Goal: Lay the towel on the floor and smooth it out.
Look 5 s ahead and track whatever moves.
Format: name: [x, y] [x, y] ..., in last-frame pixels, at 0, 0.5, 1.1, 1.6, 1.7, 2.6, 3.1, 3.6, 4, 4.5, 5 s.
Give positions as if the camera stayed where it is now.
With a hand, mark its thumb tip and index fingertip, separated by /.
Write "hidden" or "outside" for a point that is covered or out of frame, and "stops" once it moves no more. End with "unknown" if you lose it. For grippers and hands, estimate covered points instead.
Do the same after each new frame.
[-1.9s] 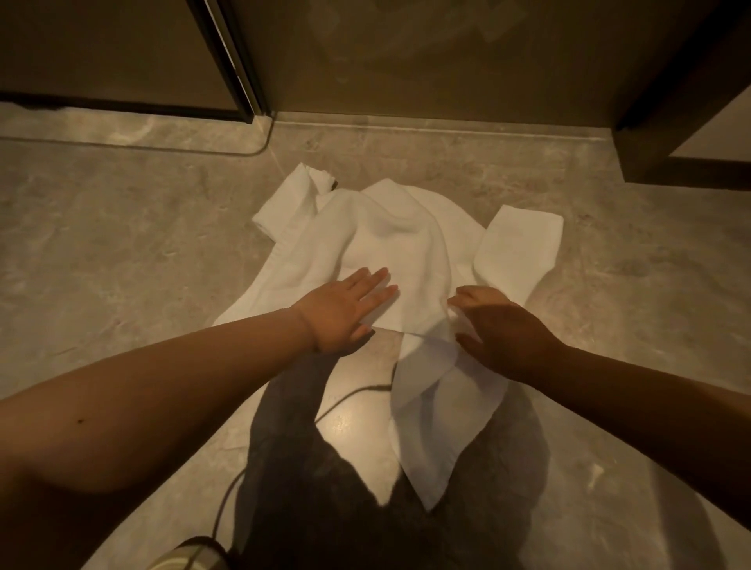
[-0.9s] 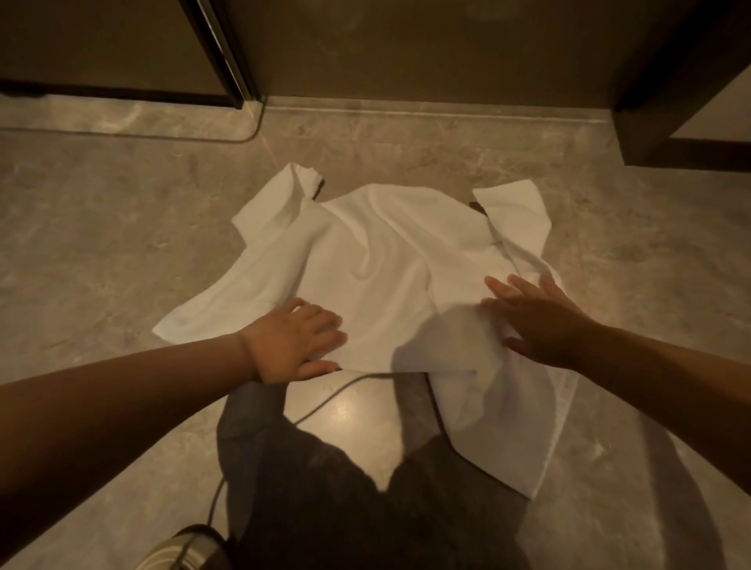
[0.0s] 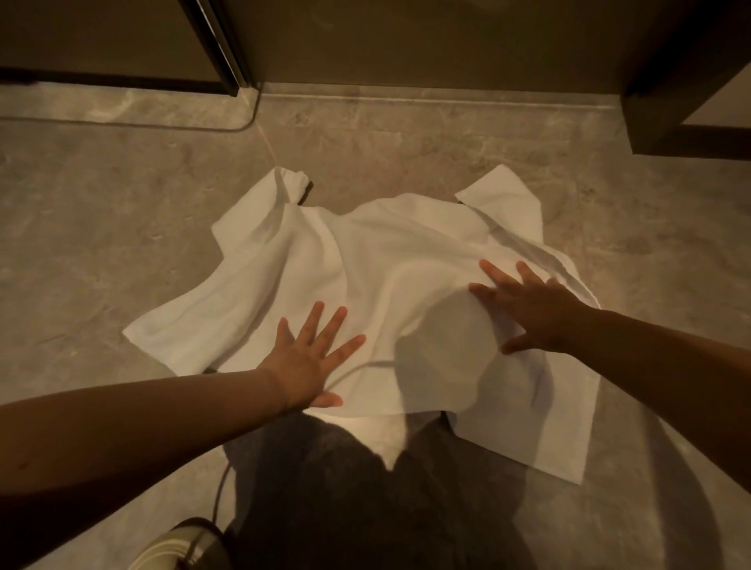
white towel: [381, 306] [384, 317] [389, 326] [393, 353] [392, 357] [392, 371] [398, 377] [398, 381] [401, 376] [408, 363] [407, 368]
left hand: [343, 396]/[359, 333] [401, 295]/[409, 234] [398, 303]/[414, 257] [394, 335]/[412, 287] [395, 339]/[414, 293] [354, 328]/[388, 290] [380, 340]/[410, 310] [364, 312]/[363, 289] [346, 281]/[336, 277] [344, 289]/[344, 259] [340, 256]/[341, 252]
right hand: [498, 354]/[471, 280] [505, 264]/[480, 237] [563, 261]/[566, 216] [556, 248]/[570, 202] [564, 260]/[576, 210] [539, 270]/[544, 238] [514, 250]/[507, 238] [478, 284]/[475, 277] [496, 263]/[495, 261] [490, 284]/[489, 245] [490, 258]/[489, 233]

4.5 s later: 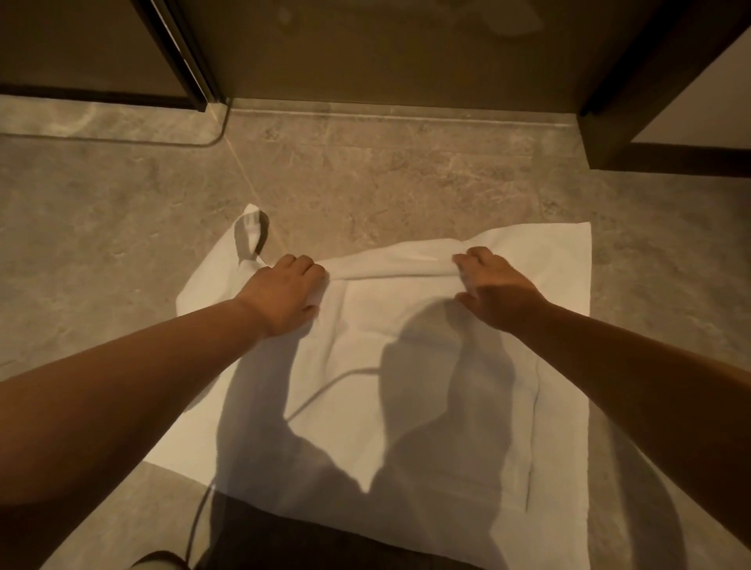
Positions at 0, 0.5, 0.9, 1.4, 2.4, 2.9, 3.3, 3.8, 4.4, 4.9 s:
white towel: [381, 376] [380, 382] [381, 381] [386, 350] [406, 338] [432, 329] [419, 325] [404, 326] [401, 326] [392, 322]
left hand: [316, 304]/[316, 274] [311, 271]/[312, 266] [310, 288]/[296, 289] [302, 251]/[307, 235] [372, 331]/[368, 268] [407, 323]/[401, 261] [360, 268]/[359, 228] [273, 258]/[278, 231] [268, 244]/[264, 243] [236, 221]/[229, 218]
right hand: [459, 295]/[458, 257] [458, 270]/[457, 246] [469, 275]/[469, 271] [461, 254]/[473, 217] [443, 330]/[472, 261] [476, 319]/[502, 254] [410, 282]/[422, 236] [295, 284]/[296, 232] [311, 291]/[301, 254] [329, 316]/[336, 249]

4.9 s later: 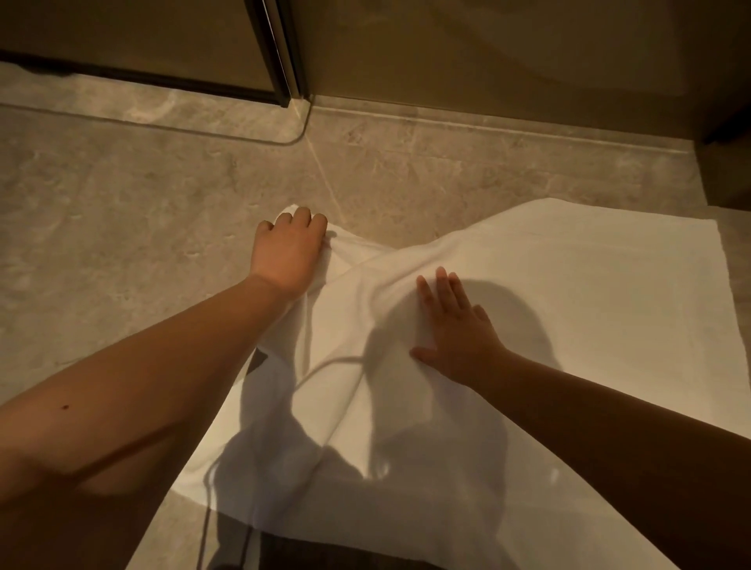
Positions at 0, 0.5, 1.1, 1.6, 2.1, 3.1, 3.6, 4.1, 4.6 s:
white towel: [483, 362] [474, 354] [464, 348] [463, 344] [467, 357] [473, 351] [489, 342] [492, 329] [499, 325]
left hand: [322, 234]/[313, 228] [305, 248]/[294, 210] [317, 244]/[316, 205] [336, 280]/[324, 230] [339, 367]/[325, 312] [378, 419]/[388, 318] [401, 403]/[414, 305] [412, 393]/[421, 297] [411, 390]/[422, 294]
right hand: [409, 345]/[425, 273] [411, 349]/[425, 284] [411, 351]/[425, 284] [412, 350]/[425, 284] [419, 367]/[436, 299] [575, 449]/[578, 337] [598, 441]/[599, 329] [608, 424]/[606, 317] [606, 418]/[606, 314]

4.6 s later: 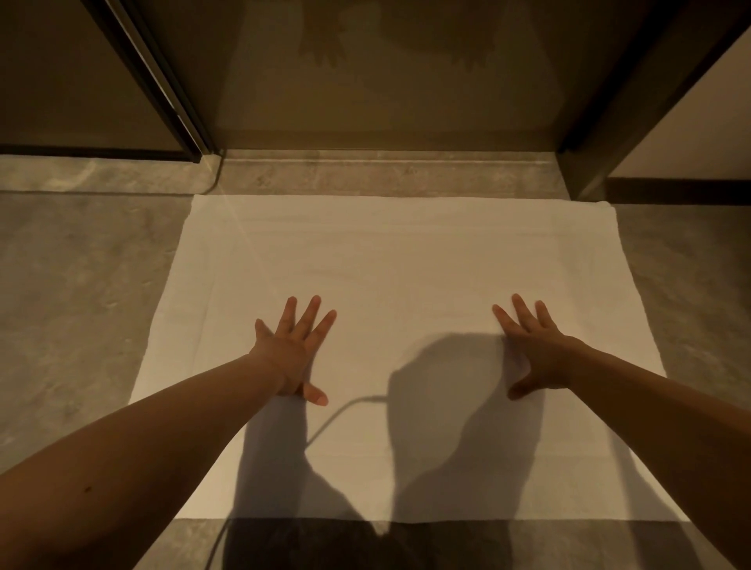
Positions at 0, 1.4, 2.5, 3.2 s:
white towel: [402, 329] [402, 332] [382, 331] [374, 329]
left hand: [327, 401]/[330, 311] [360, 397]/[357, 333] [468, 465]/[482, 389] [498, 461]/[512, 388]
right hand: [506, 399]/[496, 306] [439, 396]/[437, 330] [533, 452]/[541, 360] [584, 464]/[599, 382]

